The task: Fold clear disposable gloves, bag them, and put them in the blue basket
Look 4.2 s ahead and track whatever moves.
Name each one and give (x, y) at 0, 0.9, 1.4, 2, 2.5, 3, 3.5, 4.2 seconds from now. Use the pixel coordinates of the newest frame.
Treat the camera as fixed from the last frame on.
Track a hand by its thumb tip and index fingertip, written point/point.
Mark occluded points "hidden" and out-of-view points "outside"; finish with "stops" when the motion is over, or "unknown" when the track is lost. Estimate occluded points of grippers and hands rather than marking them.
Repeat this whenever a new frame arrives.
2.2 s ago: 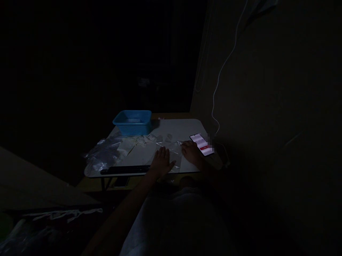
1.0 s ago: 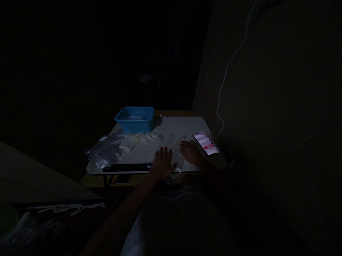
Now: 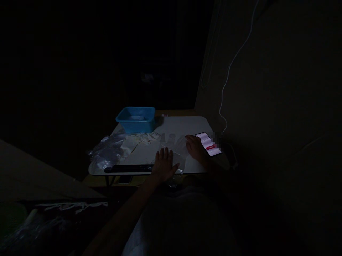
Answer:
left hand: (178, 164)/(171, 151) (183, 153)/(171, 144) (182, 153)/(171, 145) (176, 154)/(168, 145) (172, 155)/(167, 147) (165, 145)/(162, 141) (164, 143)/(163, 140) (168, 152)/(172, 145)
right hand: (186, 142)/(183, 137) (189, 150)/(184, 145) (188, 150)/(183, 146) (187, 151)/(182, 149) (184, 152)/(181, 150) stops

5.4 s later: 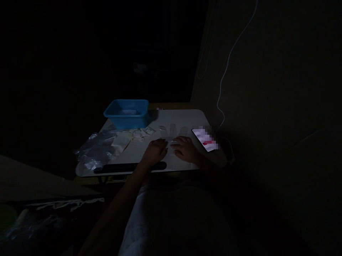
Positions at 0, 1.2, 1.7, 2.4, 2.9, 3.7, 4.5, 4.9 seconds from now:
clear disposable glove: (171, 143) (170, 143) (170, 143) (171, 144) (171, 144) (171, 143) (172, 149) (174, 152)
left hand: (166, 149)/(168, 143) (161, 146)/(161, 145) (159, 145)/(157, 145) (164, 146)/(164, 141) (162, 145)/(161, 145) (162, 147)/(164, 140) (162, 171)/(166, 162) (160, 167)/(166, 161)
right hand: (174, 152)/(170, 148) (173, 154)/(169, 146) (173, 154)/(169, 146) (173, 154)/(169, 146) (173, 154)/(169, 146) (177, 150)/(171, 141) (189, 172)/(184, 165) (187, 166)/(185, 167)

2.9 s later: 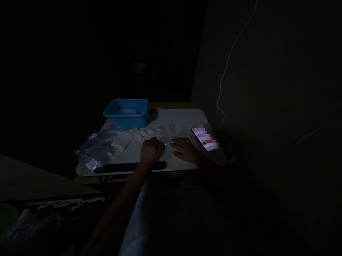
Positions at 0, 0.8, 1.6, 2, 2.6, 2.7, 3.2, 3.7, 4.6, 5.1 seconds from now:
clear disposable glove: (170, 143) (171, 143) (172, 148) (174, 152) (170, 141) (170, 139) (171, 140) (170, 139) (174, 138) (176, 138)
left hand: (162, 144)/(161, 144) (162, 146)/(164, 139) (162, 171)/(166, 162) (160, 166)/(166, 160) (157, 140)/(160, 141) (158, 137)/(161, 139) (163, 142)/(161, 136) (162, 142)/(159, 134) (162, 140)/(157, 133) (164, 145)/(163, 138)
right hand: (173, 153)/(168, 145) (177, 149)/(170, 141) (189, 172)/(184, 164) (186, 166)/(185, 166) (185, 140)/(183, 141) (182, 141)/(180, 141) (182, 142)/(181, 141) unknown

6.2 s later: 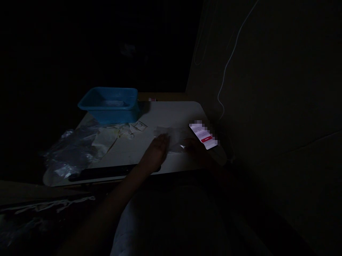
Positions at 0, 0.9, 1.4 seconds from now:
left hand: (165, 150)/(170, 138) (166, 152)/(163, 139) (163, 152)/(164, 142)

